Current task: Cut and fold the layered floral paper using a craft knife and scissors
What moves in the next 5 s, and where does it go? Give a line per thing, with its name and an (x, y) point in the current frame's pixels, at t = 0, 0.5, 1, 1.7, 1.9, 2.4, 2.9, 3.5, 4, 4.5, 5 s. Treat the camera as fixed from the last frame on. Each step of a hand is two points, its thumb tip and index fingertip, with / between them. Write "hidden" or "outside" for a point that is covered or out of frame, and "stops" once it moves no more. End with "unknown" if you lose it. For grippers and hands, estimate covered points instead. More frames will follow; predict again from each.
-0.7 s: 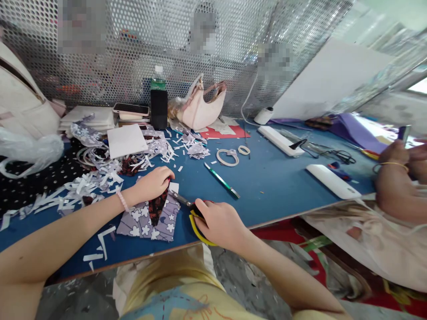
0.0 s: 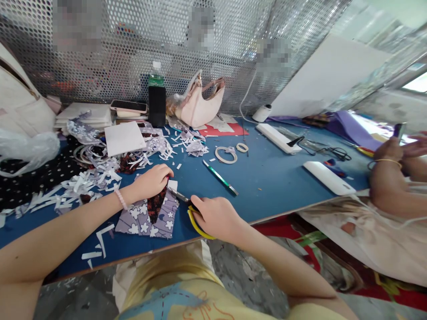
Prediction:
scissors with red and yellow handles: (189, 205) (190, 203) (194, 199) (175, 181) (172, 180) (170, 180) (170, 180) (172, 181) (179, 171) stops
layered purple floral paper with dark triangle: (149, 212) (149, 212) (148, 212) (143, 197) stops
left hand: (166, 177)/(172, 180) (166, 176)/(172, 180) (163, 174)/(169, 179) (144, 164)/(150, 164) (143, 164)/(149, 163) (144, 164)/(149, 163) (145, 164)/(150, 162) (145, 163)/(150, 162) (151, 165)/(150, 163) (156, 171)/(155, 174) (135, 180)/(129, 171)
right hand: (195, 210)/(196, 206) (196, 209)/(197, 205) (201, 207)/(202, 202) (178, 190)/(181, 182) (174, 186)/(177, 178) (172, 185)/(175, 177) (172, 185)/(175, 179) (174, 184)/(177, 179) (178, 178)/(181, 173) stops

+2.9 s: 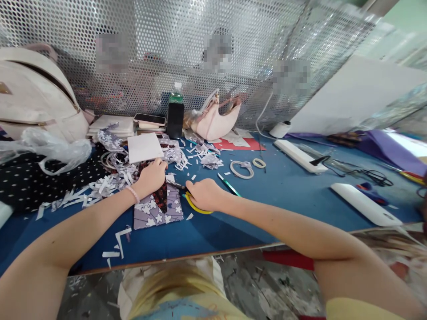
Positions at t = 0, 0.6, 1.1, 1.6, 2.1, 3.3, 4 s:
scissors with red and yellow handles: (185, 189) (187, 190) (194, 181) (193, 184) (194, 182) (209, 173) (206, 165)
layered purple floral paper with dark triangle: (157, 202) (158, 202) (157, 204) (156, 203) (157, 201) (172, 173) (177, 170)
left hand: (162, 171)/(166, 170) (162, 171)/(167, 170) (168, 173)/(166, 171) (173, 180)/(171, 182) (153, 186)/(147, 177) (170, 156)/(169, 153) (170, 149)/(170, 145)
right hand: (187, 194)/(190, 189) (189, 194)/(191, 188) (193, 188)/(196, 183) (194, 189)/(196, 184) (195, 189)/(196, 184) (199, 175)/(205, 171) (206, 172)/(207, 164)

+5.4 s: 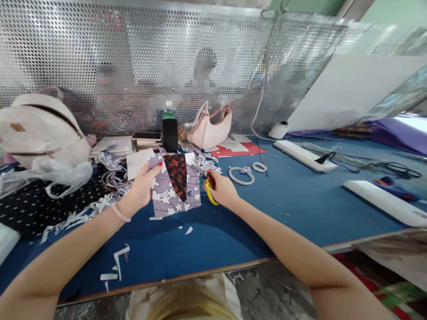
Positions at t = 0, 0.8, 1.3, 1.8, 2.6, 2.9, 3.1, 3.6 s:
layered purple floral paper with dark triangle: (175, 185) (177, 186) (176, 190) (172, 187) (177, 191) stops
left hand: (166, 164)/(165, 163) (165, 167)/(167, 163) (164, 171)/(165, 171) (161, 168)/(162, 168) (165, 172)/(164, 171) (166, 172)/(163, 173) stops

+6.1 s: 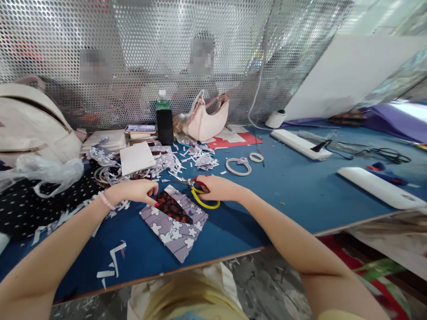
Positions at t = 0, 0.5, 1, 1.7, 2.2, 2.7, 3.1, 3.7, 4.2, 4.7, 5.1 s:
layered purple floral paper with dark triangle: (175, 220) (175, 221) (175, 221) (175, 222) (172, 223) (172, 224) (172, 223) (177, 220) (177, 220) (174, 223) (169, 212)
left hand: (156, 205)/(152, 197) (156, 202)/(152, 198) (171, 188)/(172, 190) (177, 190)/(176, 193) (177, 191)/(176, 194) (178, 191)/(175, 194) (177, 190)/(175, 194) (176, 189)/(175, 192) (177, 190)/(175, 193) (178, 189)/(175, 192) (159, 174)/(166, 172)
right hand: (199, 196)/(199, 189) (206, 195)/(202, 188) (203, 195)/(201, 188) (201, 195)/(199, 189) (196, 195)/(195, 190) (193, 196)/(193, 190) (192, 196)/(192, 190) (201, 192)/(203, 187) (196, 194)/(197, 188) (191, 195)/(193, 191) (200, 185)/(202, 182)

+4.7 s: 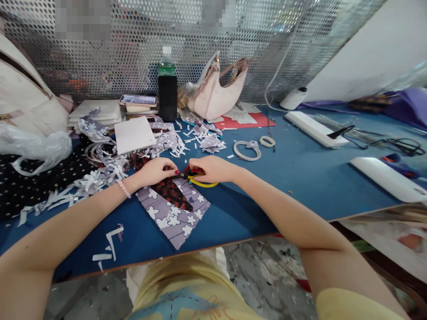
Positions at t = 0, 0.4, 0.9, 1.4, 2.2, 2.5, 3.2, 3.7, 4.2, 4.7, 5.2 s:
scissors with red and yellow handles: (189, 174) (200, 163) (202, 158) (201, 160) (209, 152) (219, 152) (209, 154) (206, 154) (197, 154) stops
layered purple floral paper with dark triangle: (173, 206) (168, 195) (173, 198) (172, 204) (166, 177) (166, 170) (166, 173) stops
left hand: (178, 172)/(175, 175) (158, 155)/(165, 152) (177, 169)/(174, 170) (178, 173)/(174, 174) (167, 155)/(169, 158) (162, 152)/(168, 153) (165, 152)/(168, 156) (166, 153)/(166, 155) (166, 153)/(165, 156) (164, 148)/(165, 151) (173, 150)/(170, 154)
right hand: (192, 179)/(194, 174) (203, 169)/(205, 165) (204, 161)/(207, 159) (204, 163)/(208, 160) (208, 155)/(213, 153) (222, 158)/(226, 152) (216, 159)/(221, 154) (212, 159)/(218, 153) (203, 161)/(208, 155) stops

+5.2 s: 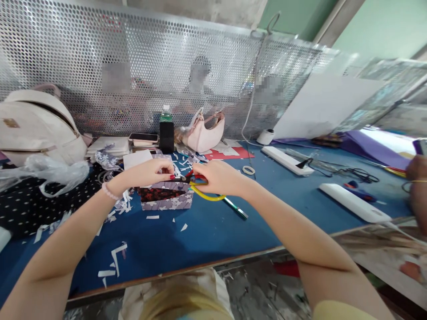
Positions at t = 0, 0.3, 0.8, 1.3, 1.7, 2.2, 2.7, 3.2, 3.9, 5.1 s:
right hand: (195, 184)/(198, 180) (200, 184)/(204, 181) (197, 185)/(201, 180) (195, 184)/(200, 180) (200, 185)/(203, 179) (200, 185)/(204, 180) (196, 186)/(201, 181) (196, 185)/(202, 180) (200, 187)/(205, 182) (187, 190)/(195, 176)

